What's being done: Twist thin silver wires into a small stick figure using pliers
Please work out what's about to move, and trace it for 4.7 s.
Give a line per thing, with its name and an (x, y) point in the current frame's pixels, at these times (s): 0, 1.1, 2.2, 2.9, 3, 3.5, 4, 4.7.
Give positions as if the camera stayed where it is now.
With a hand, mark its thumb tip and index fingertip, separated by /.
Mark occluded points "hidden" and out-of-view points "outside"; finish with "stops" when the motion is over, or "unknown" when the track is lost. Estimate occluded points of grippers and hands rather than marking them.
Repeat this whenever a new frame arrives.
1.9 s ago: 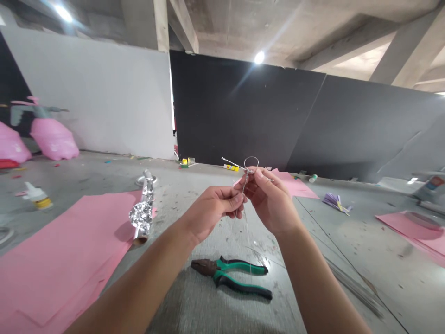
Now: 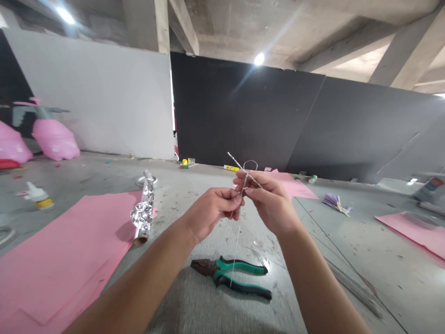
silver wire stick figure: (245, 184) (234, 175) (241, 187) (240, 183) (240, 183) (238, 182) (240, 181) (249, 191)
left hand: (247, 199)/(239, 210) (231, 187)/(231, 194) (245, 199)/(237, 212) (240, 189)/(236, 200) (239, 188)/(237, 197) (243, 189)/(237, 200) (244, 191)/(242, 201) (252, 202)/(246, 216)
right hand: (246, 188)/(239, 174) (255, 180)/(253, 174) (251, 174)/(249, 179) (245, 175)/(246, 179) (242, 177)/(244, 180) (237, 182)/(241, 173) (242, 179)/(239, 175) (260, 183)/(243, 183)

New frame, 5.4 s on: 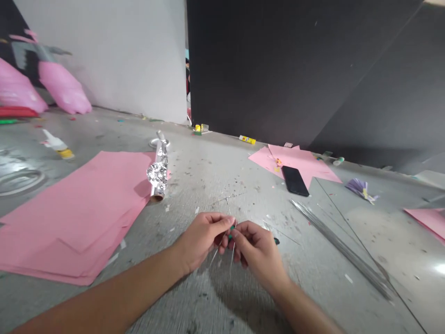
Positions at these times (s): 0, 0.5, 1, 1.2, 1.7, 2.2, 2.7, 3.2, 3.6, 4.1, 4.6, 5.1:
silver wire stick figure: (234, 221) (230, 218) (243, 222) (245, 222) (246, 221) (245, 220) (246, 219) (246, 220) (247, 219) (246, 220) (247, 219) (249, 218)
left hand: (238, 217)/(236, 231) (235, 218)/(232, 232) (242, 236)/(239, 249) (243, 241)/(244, 245) (243, 238)/(243, 245) (244, 236)/(240, 246) (245, 238)/(241, 247) (244, 237)/(238, 247) (245, 237)/(237, 247) (245, 236)/(242, 237) stops
right hand: (229, 229)/(231, 241) (231, 230)/(232, 239) (241, 221)/(241, 231) (244, 217)/(245, 229) (245, 216)/(245, 226) (244, 218)/(245, 222) (244, 219)/(244, 222) (245, 218)/(244, 222) (245, 219)/(245, 224) (246, 217)/(246, 222) stops

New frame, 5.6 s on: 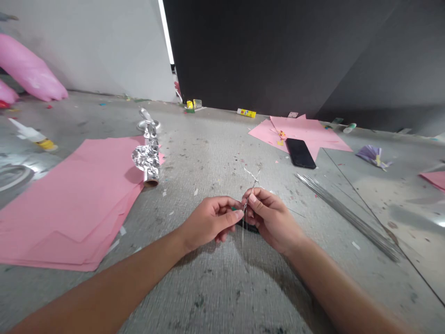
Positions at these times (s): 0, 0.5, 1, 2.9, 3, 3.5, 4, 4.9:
silver wire stick figure: (250, 197) (252, 193) (286, 179) (320, 107) (324, 107) (323, 117) hidden hidden
green-handled pliers: (241, 220) (241, 220) (243, 221) (256, 277) (246, 266) (233, 261) (230, 259) (208, 271)
left hand: (245, 212)/(245, 214) (229, 195)/(232, 203) (238, 227)/(260, 216) outside/(258, 232) (254, 305)/(249, 226) (224, 291)/(229, 212) (217, 279)/(222, 207) (198, 271)/(193, 212)
right hand: (248, 195)/(246, 198) (253, 190)/(251, 196) (282, 180)/(282, 186) (305, 114)/(303, 146) (308, 115)/(307, 146) (313, 123)/(310, 161) unknown

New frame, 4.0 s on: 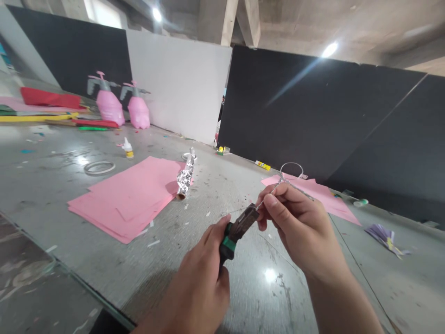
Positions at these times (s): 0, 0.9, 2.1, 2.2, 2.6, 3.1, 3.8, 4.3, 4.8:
silver wire stick figure: (274, 189) (279, 205) (263, 199) (264, 199) (268, 197) (268, 197) (263, 199) stops
green-handled pliers: (229, 241) (224, 234) (230, 246) (230, 247) (230, 248) (231, 248) (231, 252) (227, 247) (223, 247)
left hand: (214, 268)/(230, 219) (204, 257)/(218, 210) (223, 266)/(234, 229) (223, 268)/(237, 231) (221, 272)/(237, 231) (227, 271)/(240, 234) (226, 276)/(238, 247) (222, 269)/(235, 241) (215, 267)/(234, 245)
right hand: (267, 197)/(266, 209) (266, 205)/(262, 210) (255, 203)/(250, 211) (256, 202)/(251, 210) (262, 201)/(257, 209) (261, 202)/(257, 212) (256, 203)/(255, 215) (254, 205)/(255, 215) (252, 205)/(247, 214)

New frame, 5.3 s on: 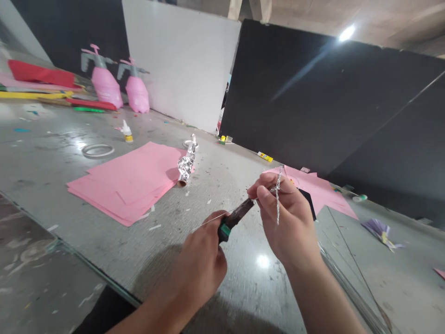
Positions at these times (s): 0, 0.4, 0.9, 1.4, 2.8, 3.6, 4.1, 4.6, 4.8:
silver wire stick figure: (273, 187) (272, 187) (275, 194) (278, 196) (288, 202) (275, 205) (273, 205) (282, 206) (299, 196)
green-handled pliers: (225, 227) (222, 222) (222, 220) (220, 218) (222, 220) (216, 221) (211, 220) (221, 225) (232, 209)
left hand: (211, 246)/(228, 216) (207, 238)/(220, 209) (206, 234)/(220, 207) (205, 231)/(219, 204) (202, 235)/(227, 199) (202, 234)/(222, 200) (217, 218)/(217, 199) (216, 231)/(231, 218) (227, 214)/(242, 200)
right hand: (259, 189)/(261, 179) (283, 179)/(271, 180) (275, 186)/(278, 183) (275, 193)/(271, 200) (292, 195)/(288, 211) (278, 195)/(278, 214) (280, 196)/(278, 212) (289, 196)/(287, 212) (306, 187)/(301, 201)

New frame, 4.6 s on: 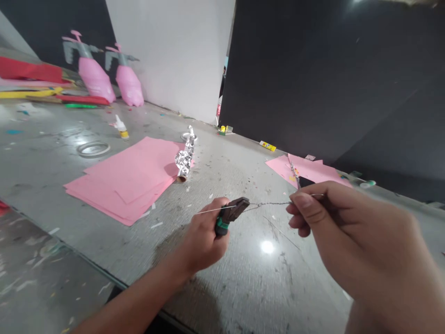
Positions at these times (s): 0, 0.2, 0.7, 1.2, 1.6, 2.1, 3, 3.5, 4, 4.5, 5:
silver wire stick figure: (289, 202) (308, 191) (404, 169) (385, 162) outside (405, 161) (380, 159) (309, 184) (275, 192) (269, 201) (270, 205)
green-handled pliers: (223, 221) (234, 204) (279, 167) (270, 163) (253, 160) (250, 167) (283, 187) (261, 222) (245, 239) stops
left hand: (219, 226)/(233, 213) (230, 209)/(245, 194) (271, 173)/(290, 171) (260, 172)/(278, 168) (260, 168)/(266, 157) (256, 173)/(256, 174) (300, 197)/(294, 203) (271, 224)/(272, 240) (255, 247)/(258, 252) (253, 249)/(261, 253) (254, 253)/(260, 254)
right hand: (297, 192)/(295, 208) (317, 180)/(310, 196) (432, 163)/(407, 180) (412, 151)/(389, 166) outside (418, 148)/(402, 166) (390, 158)/(384, 165) (318, 181)/(319, 193) (281, 191)/(283, 199) (275, 199)/(277, 209) (278, 201)/(277, 211)

